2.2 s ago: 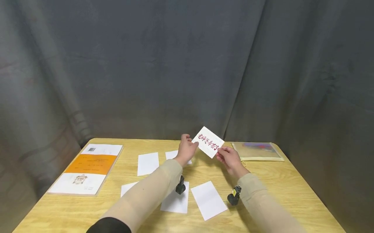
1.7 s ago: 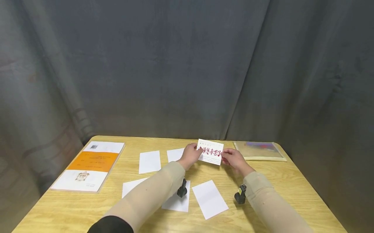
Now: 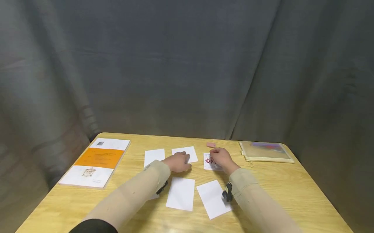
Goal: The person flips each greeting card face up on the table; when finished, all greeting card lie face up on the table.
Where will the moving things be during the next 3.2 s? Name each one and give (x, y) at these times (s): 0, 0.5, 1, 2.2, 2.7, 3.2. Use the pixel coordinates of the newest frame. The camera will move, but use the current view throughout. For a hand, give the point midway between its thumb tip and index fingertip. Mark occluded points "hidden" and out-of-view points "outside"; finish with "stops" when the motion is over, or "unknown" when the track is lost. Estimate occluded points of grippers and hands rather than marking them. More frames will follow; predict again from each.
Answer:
white greeting card with red 师恩难忘 calligraphy: (185, 155) (184, 157) (185, 156) (188, 148) (187, 149) (186, 152)
left hand: (192, 163) (188, 167) (188, 164) (178, 150) (181, 140) (181, 145)
right hand: (213, 155) (198, 156) (196, 155) (201, 152) (201, 147) (198, 145)

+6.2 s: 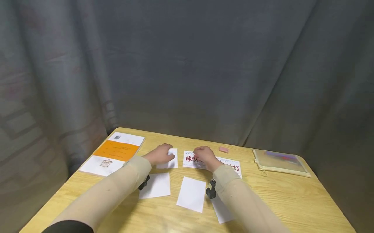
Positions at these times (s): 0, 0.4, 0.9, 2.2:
greeting card with pink flowers: (167, 159) (168, 158) (168, 158) (174, 150)
left hand: (174, 153) (170, 166) (170, 164) (168, 158)
right hand: (197, 152) (180, 155) (177, 156) (184, 149)

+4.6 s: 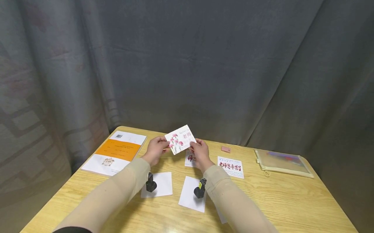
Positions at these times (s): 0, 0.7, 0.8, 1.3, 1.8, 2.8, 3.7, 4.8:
greeting card with pink flowers: (181, 140) (173, 146) (172, 148) (167, 154) stops
white greeting card with red 桃李满天下 calligraphy: (157, 184) (157, 184) (157, 184) (157, 184) (157, 184) (157, 183) (167, 167) (167, 165)
left hand: (170, 143) (161, 144) (160, 145) (159, 150) (161, 150) (162, 192) (154, 177) (154, 165)
right hand: (193, 142) (188, 150) (186, 152) (180, 156) (179, 157) (172, 181) (182, 168) (182, 168)

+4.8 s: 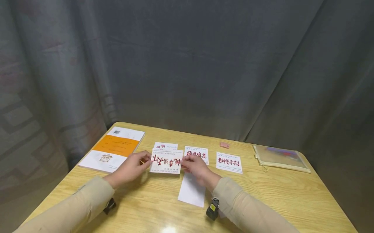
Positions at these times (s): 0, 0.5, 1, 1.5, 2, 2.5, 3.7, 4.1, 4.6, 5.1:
white greeting card with red 桃李满天下 calligraphy: (166, 161) (159, 175) (162, 143) (164, 149) (160, 161) (156, 171) stops
left hand: (153, 162) (156, 164) (152, 151) (157, 159) (150, 155) (147, 173) (191, 189) (193, 201) (192, 197) (192, 191)
right hand: (181, 165) (173, 169) (170, 166) (174, 163) (174, 168) (173, 174) (209, 185) (207, 187) (208, 183) (203, 181)

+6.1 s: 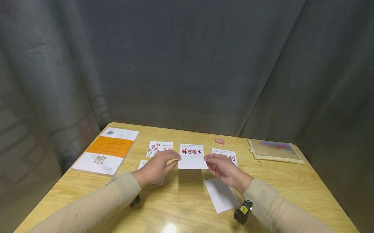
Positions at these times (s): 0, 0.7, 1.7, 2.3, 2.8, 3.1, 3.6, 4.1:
white greeting card with red 老师您辛苦了 calligraphy: (192, 162) (190, 158) (191, 159) (186, 169) (185, 172) (184, 174) stops
left hand: (181, 164) (179, 161) (176, 157) (173, 163) (177, 167) (178, 172) (179, 175) (197, 175)
right hand: (206, 161) (204, 163) (209, 161) (203, 174) (201, 176) (201, 177) (201, 178) (223, 172)

